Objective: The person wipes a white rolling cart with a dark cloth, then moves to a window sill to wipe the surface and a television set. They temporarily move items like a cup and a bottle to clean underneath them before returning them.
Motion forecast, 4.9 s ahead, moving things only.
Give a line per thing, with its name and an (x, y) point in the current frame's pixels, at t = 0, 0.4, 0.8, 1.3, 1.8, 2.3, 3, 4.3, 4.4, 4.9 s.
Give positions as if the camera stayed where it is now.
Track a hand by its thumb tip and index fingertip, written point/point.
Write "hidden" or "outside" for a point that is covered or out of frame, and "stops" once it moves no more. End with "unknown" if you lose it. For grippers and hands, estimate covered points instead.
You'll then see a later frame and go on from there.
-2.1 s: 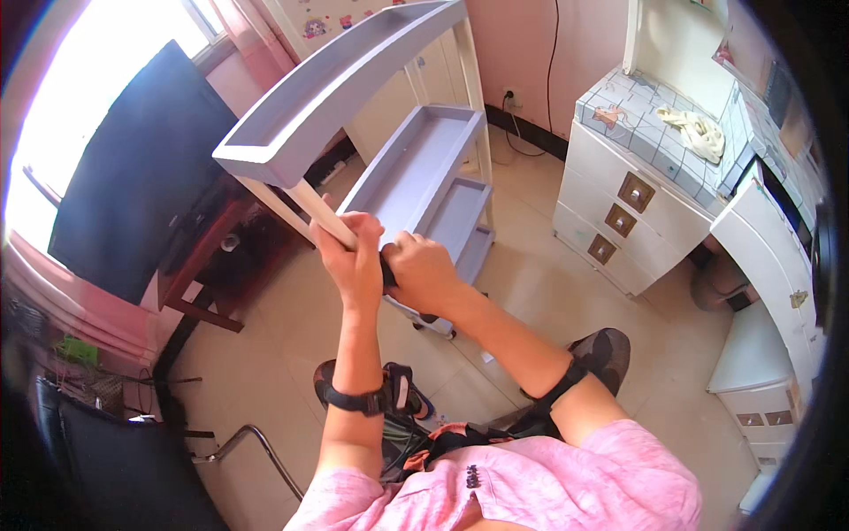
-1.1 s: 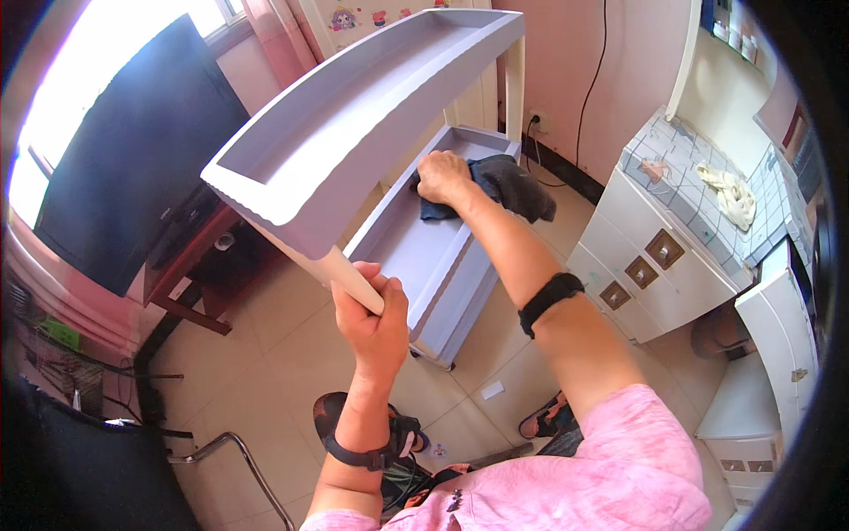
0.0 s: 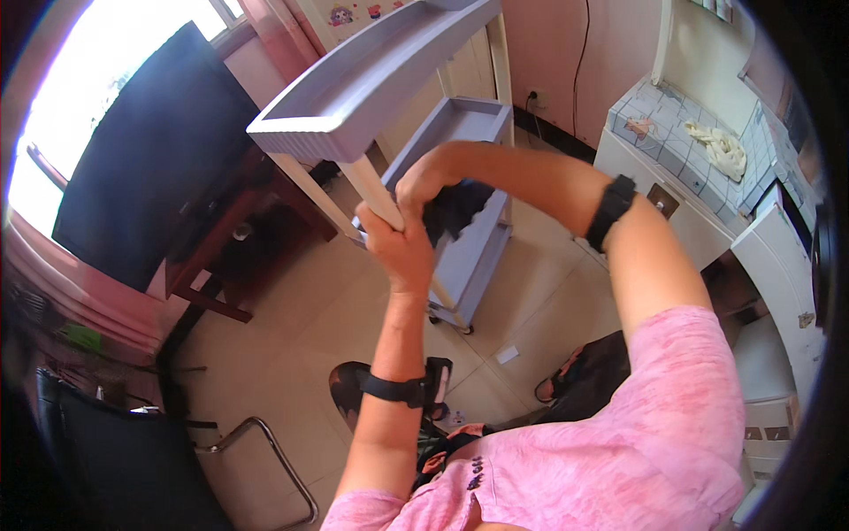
lavender and white rolling cart: (424, 146) (439, 168) (443, 188) (440, 184) (432, 164) (433, 178) (435, 181) (422, 192) (421, 190) (432, 178)
dark blue cloth: (455, 208) (526, 206) (595, 232) (563, 246) (471, 233) (467, 236) (473, 272) (438, 300) (440, 298) (433, 308)
left hand: (399, 196)/(386, 198) (389, 191)/(375, 191) (392, 187)/(374, 183) (419, 230)/(391, 213) (402, 239)/(392, 233) (388, 244)/(383, 234) (375, 229)/(365, 225) (349, 232)/(344, 221) (355, 229)/(354, 217) (383, 214)/(381, 206)
right hand: (422, 221)/(416, 224) (535, 185)/(507, 177) (594, 228)/(593, 227) (564, 189)/(558, 195) (495, 193)/(501, 189) (475, 227)/(484, 212) (482, 270)/(490, 252) (444, 297)/(445, 292) (441, 307)/(439, 294) (438, 296)/(444, 281)

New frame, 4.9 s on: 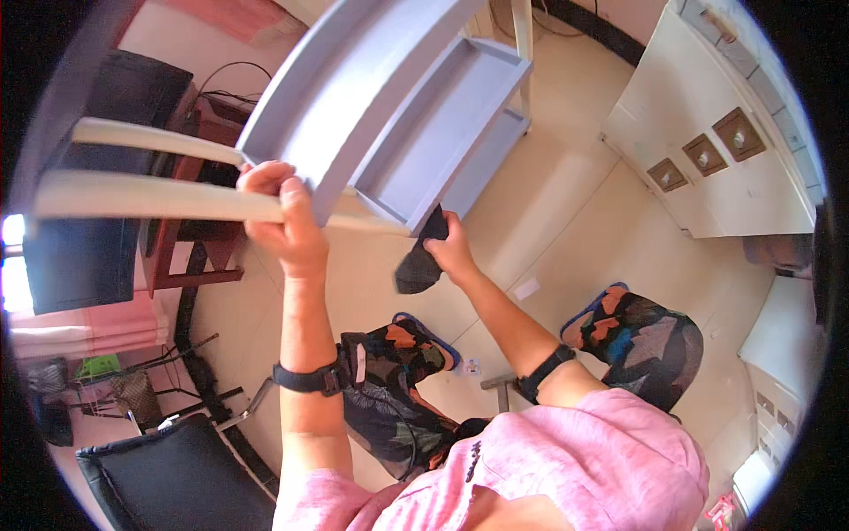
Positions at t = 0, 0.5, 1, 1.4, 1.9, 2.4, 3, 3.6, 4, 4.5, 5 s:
lavender and white rolling cart: (365, 93) (348, 73) (370, 57) (371, 45) (389, 40) outside outside outside outside outside outside
dark blue cloth: (422, 255) (411, 166) (415, 203) (505, 275) (547, 287) (531, 259) (577, 264) (590, 246) (581, 231) (606, 183) (608, 223)
left hand: (291, 181)/(286, 167) (313, 177)/(306, 165) (309, 182)/(302, 171) (314, 173)/(286, 150) (311, 135)/(283, 116) (475, 7)/outside outside outside outside (513, 109)/(514, 118) (532, 194)/(526, 177)
right hand: (427, 238)/(434, 214) (416, 163)/(409, 149) (401, 201)/(396, 196) (490, 267)/(477, 247) (540, 280)/(526, 251) (531, 257)/(517, 230) (567, 255)/(558, 231) (576, 236)/(564, 204) (577, 224)/(570, 189) (619, 190)/(604, 149) (620, 208)/(621, 183)

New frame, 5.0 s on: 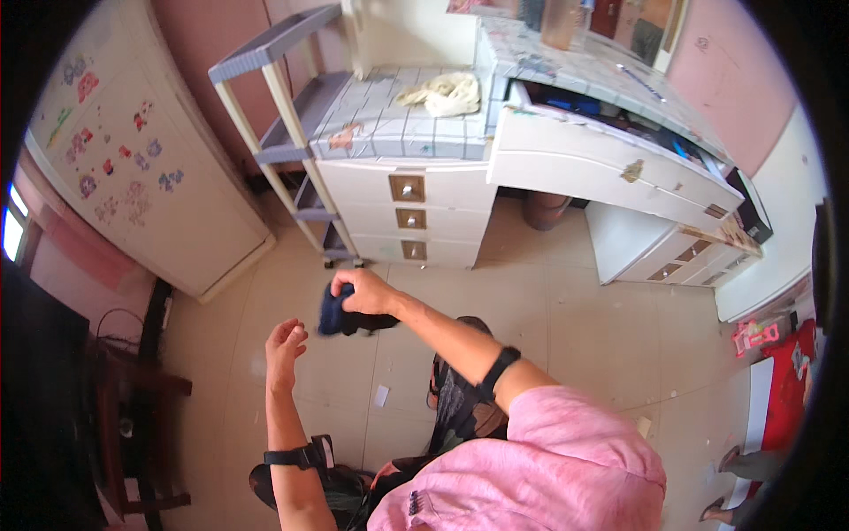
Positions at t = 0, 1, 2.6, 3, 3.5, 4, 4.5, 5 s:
dark blue cloth: (345, 313) (355, 321) hidden hidden (28, 292) hidden hidden hidden
left hand: (298, 327)/(298, 321) (354, 308)/(341, 313) unknown
right hand: (345, 301)/(338, 288) (356, 331)/(349, 318) unknown

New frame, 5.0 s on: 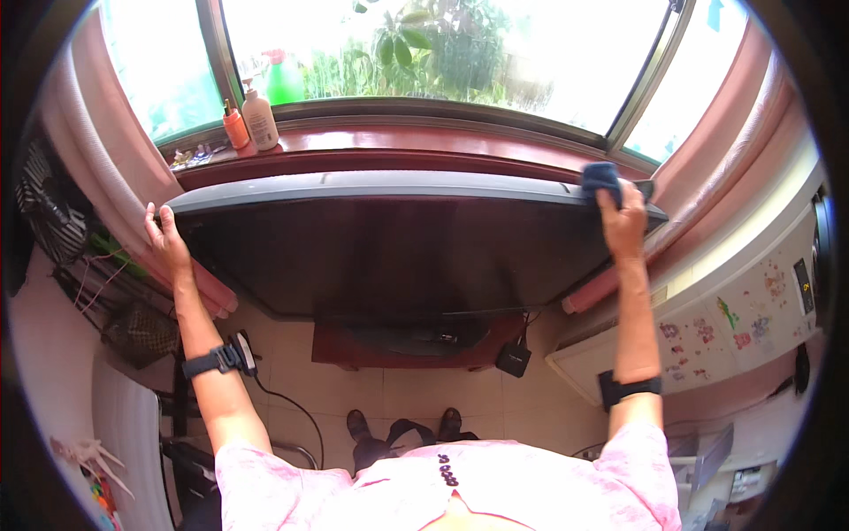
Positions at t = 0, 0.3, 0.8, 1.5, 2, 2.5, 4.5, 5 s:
dark blue cloth: (604, 183) (271, 180) (315, 186) (184, 203) (643, 195) (491, 187) (637, 198) (607, 161)
left hand: (160, 207)/(150, 204) (165, 217)/(168, 206) (166, 218)/(174, 206) (167, 216)/(176, 204) (193, 195)/(183, 176) (382, 201)/(358, 182) (583, 232)/(552, 174) (627, 224)/(603, 202)
right hand: (600, 188)/(611, 178) (276, 201)/(285, 172) (331, 195)/(317, 176) (203, 211)/(192, 188) (648, 205)/(646, 191) (513, 204)/(498, 173) (643, 210)/(637, 189) (618, 170)/(615, 155)

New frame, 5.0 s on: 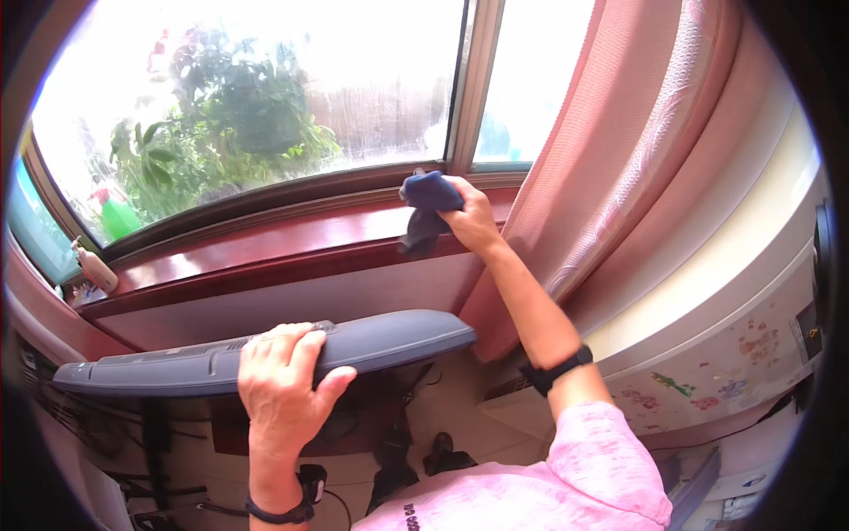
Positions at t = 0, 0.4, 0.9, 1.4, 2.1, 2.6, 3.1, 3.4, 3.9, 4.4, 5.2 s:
dark blue cloth: (427, 203) (580, 241) (624, 177) (619, 192) (561, 193) (388, 222) (345, 229) (300, 213) (392, 215) (302, 237) (394, 223)
pink curtain: (617, 159) (688, 165) (713, 200) (721, 211) (685, 196) (587, 147) stops
left hand: (357, 370)/(314, 338) (415, 384)/(374, 342) (422, 339)/(376, 291) (336, 337)/(303, 311) (337, 348)/(301, 315) (360, 359)/(309, 318) (326, 353)/(281, 333) (313, 349)/(279, 334) (317, 349)/(289, 331) (318, 347)/(284, 330) (197, 404)/(168, 377)
right hand: (449, 211)/(440, 189) (585, 239)/(581, 233) (633, 164)/(635, 158) (626, 186)/(632, 190) (549, 193)/(563, 194) (388, 231)/(384, 219) (340, 252)/(327, 234) (301, 222)/(293, 214) (392, 244)/(375, 224) (308, 270)/(286, 255) (408, 243)/(383, 220)

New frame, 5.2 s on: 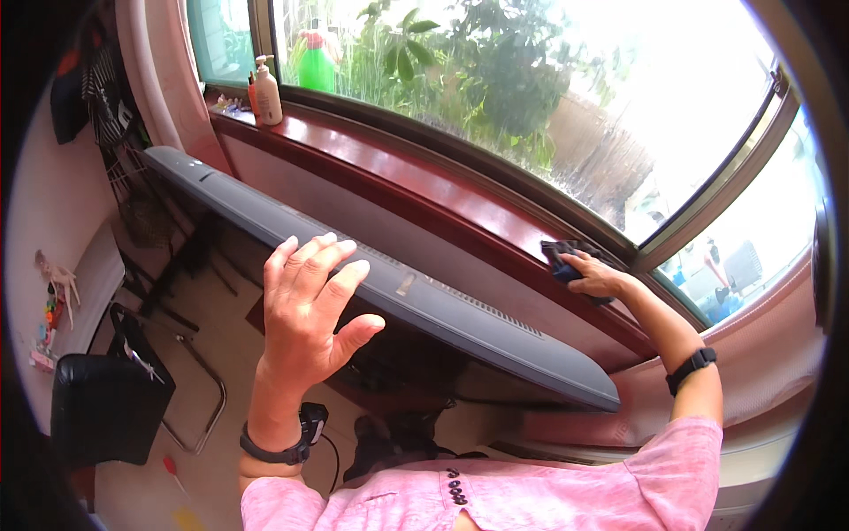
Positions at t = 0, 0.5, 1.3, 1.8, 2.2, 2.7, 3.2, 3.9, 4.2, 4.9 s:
dark blue cloth: (573, 265) (500, 224) (432, 184) (374, 163) (379, 165) (355, 167) (367, 175) (284, 135) (264, 131) (296, 138)
pale pump bottle: (268, 96) (268, 96) (268, 96) (268, 96) (268, 96) (268, 96) (268, 96) (268, 96) (268, 96) (302, 95)
pink curtain: (166, 86) (166, 86) (166, 86) (166, 86) (166, 86) (159, 89) (149, 93) (172, 78) stops
left hand: (386, 320)/(353, 267) (158, 249)/(172, 209) (105, 184)/(116, 171) (145, 160)/(168, 153) (160, 130)/(182, 129) (189, 83)/(197, 84) (165, 98)/(163, 100) (206, 100)/(204, 92) (250, 113)/(255, 93) (243, 113)/(242, 92)
right hand: (574, 290)/(564, 256) (473, 222)/(482, 199) (415, 192)/(416, 168) (356, 167)/(373, 149) (362, 172)/(377, 150) (341, 171)/(367, 153) (355, 171)/(378, 152) (300, 100)/(307, 111) (269, 106)/(303, 83) (310, 101)/(328, 96)

